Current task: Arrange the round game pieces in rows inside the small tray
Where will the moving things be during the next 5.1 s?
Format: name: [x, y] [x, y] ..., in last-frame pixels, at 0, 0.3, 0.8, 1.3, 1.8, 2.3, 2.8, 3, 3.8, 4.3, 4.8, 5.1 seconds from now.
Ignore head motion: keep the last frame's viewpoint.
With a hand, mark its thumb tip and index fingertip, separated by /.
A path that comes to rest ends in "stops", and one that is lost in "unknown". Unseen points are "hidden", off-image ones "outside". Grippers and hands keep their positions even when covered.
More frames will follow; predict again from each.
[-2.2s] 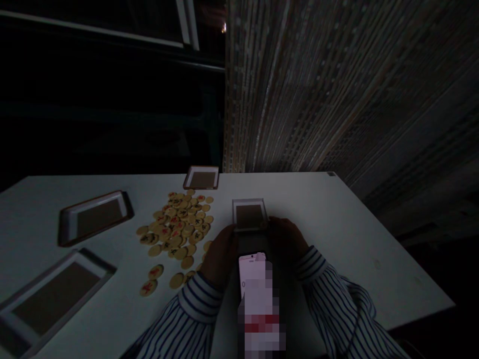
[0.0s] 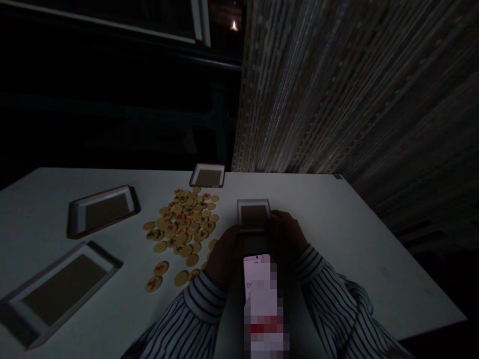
left hand: [242, 237]/[245, 225] [241, 237]/[244, 225] [242, 237]/[244, 226] [238, 234]/[240, 225] [187, 236]/[188, 227] [166, 260]/[168, 251] [182, 286]/[183, 269] [189, 287]/[189, 271] [195, 284]/[194, 270] stops
right hand: [268, 225]/[266, 223] [269, 225]/[266, 220] [275, 230]/[271, 226] [277, 229]/[275, 222] [286, 230]/[283, 223] [280, 236]/[275, 228] [252, 248]/[247, 243] [233, 261]/[228, 257] [201, 281]/[199, 275] [202, 279]/[200, 273] stops

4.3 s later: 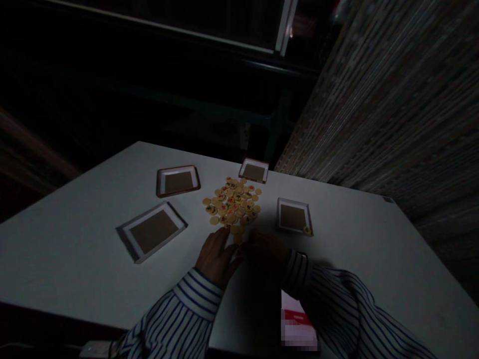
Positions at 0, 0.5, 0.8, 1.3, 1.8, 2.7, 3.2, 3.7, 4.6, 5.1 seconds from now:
round wooden game piece: hidden [238, 253] [238, 251] [242, 245] [258, 233] [274, 225] [283, 220] [291, 214] [297, 220] [299, 222]
left hand: [237, 256]/[237, 246] [238, 256]/[237, 245] [238, 254]/[239, 243] [240, 251]/[243, 236] [258, 239]/[255, 227] [278, 230]/[272, 220] [287, 227]/[282, 216] [295, 220]/[290, 210] [298, 227]/[295, 220] [301, 226]/[298, 221]
right hand: [244, 254]/[241, 250] [245, 254]/[240, 250] [248, 253]/[242, 249] [263, 249]/[251, 244] [286, 245]/[272, 236] [311, 234]/[303, 227] [315, 234]/[308, 227] [316, 232]/[310, 226] [315, 232]/[307, 225] [312, 232]/[305, 225]

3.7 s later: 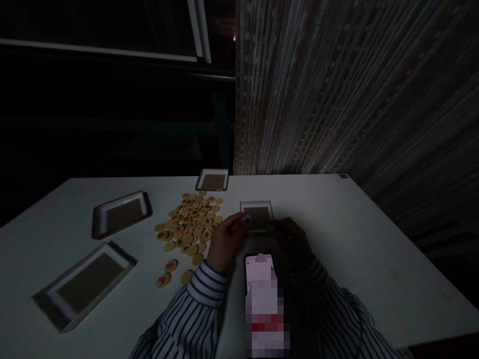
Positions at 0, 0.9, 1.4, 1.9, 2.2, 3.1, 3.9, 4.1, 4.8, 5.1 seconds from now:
round wooden game piece: [246, 219] [256, 223] [259, 224] hidden hidden hidden hidden hidden hidden hidden
left hand: [249, 225]/[246, 215] [257, 230]/[255, 223] [259, 228]/[259, 223] [261, 232]/[261, 228] [259, 229]/[261, 227] [255, 227]/[258, 227] [242, 227]/[245, 219] stops
right hand: [275, 230]/[269, 225] [275, 230]/[267, 225] [272, 231]/[265, 226] [268, 232]/[261, 227] [267, 233]/[261, 227] [264, 236]/[258, 226] [272, 222]/[269, 214] [270, 222]/[265, 214] [268, 226]/[265, 223] [265, 227]/[264, 225]

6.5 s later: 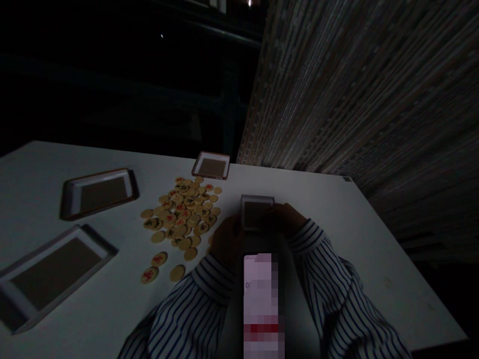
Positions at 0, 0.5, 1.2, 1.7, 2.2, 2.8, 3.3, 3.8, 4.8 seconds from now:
right hand: [266, 221]/[265, 224] [266, 223]/[265, 226] [266, 223]/[265, 225] [266, 223]/[265, 225] [265, 222]/[265, 225] [273, 222]/[271, 222] [274, 222]/[272, 224] [275, 221]/[273, 221] [276, 230]/[273, 217]

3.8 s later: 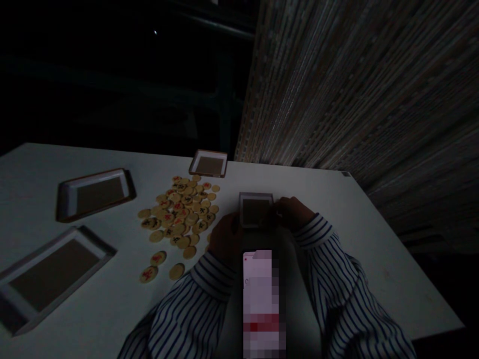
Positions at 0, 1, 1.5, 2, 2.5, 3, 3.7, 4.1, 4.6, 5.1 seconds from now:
left hand: [240, 223]/[241, 214] [242, 226]/[244, 214] [239, 226]/[240, 212] [200, 223]/[200, 217] [135, 249]/[135, 242] [133, 258]/[138, 248] [181, 228]/[181, 219] [200, 225]/[198, 217] [202, 231]/[201, 220] [202, 232]/[202, 222]
right hand: [274, 217]/[272, 217] [275, 226]/[272, 214] [277, 227]/[278, 211] [288, 220]/[284, 215] [282, 225]/[277, 222] [268, 230]/[264, 226] [257, 205]/[252, 202] [233, 203]/[229, 199] [226, 212]/[221, 208] [229, 210]/[223, 205]

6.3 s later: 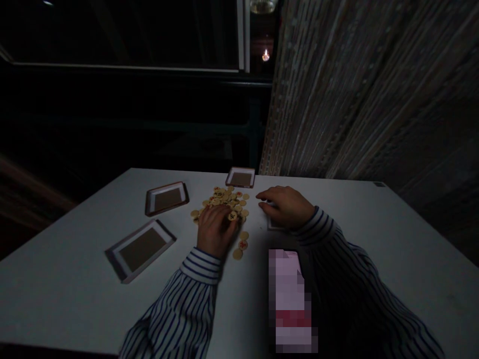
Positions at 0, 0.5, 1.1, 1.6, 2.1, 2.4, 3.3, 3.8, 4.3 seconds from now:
round wooden game piece: [233, 215] [241, 213] [268, 191] [275, 195] [278, 199] [280, 198] [281, 200] [281, 203] [282, 208]
left hand: [236, 220]/[233, 212] [244, 218]/[240, 209] [275, 198]/[269, 189] [283, 199]/[277, 192] [285, 197]/[281, 197] [283, 195]/[282, 196] [280, 198]/[277, 192] [281, 202]/[278, 195] [275, 202]/[275, 195]
right hand: [261, 205]/[256, 199] [274, 200]/[268, 194] [288, 197]/[281, 188] [295, 199]/[289, 193] [293, 201]/[287, 194] [291, 201]/[285, 196] [284, 205]/[279, 197] [281, 209]/[278, 201] [285, 210]/[281, 206]

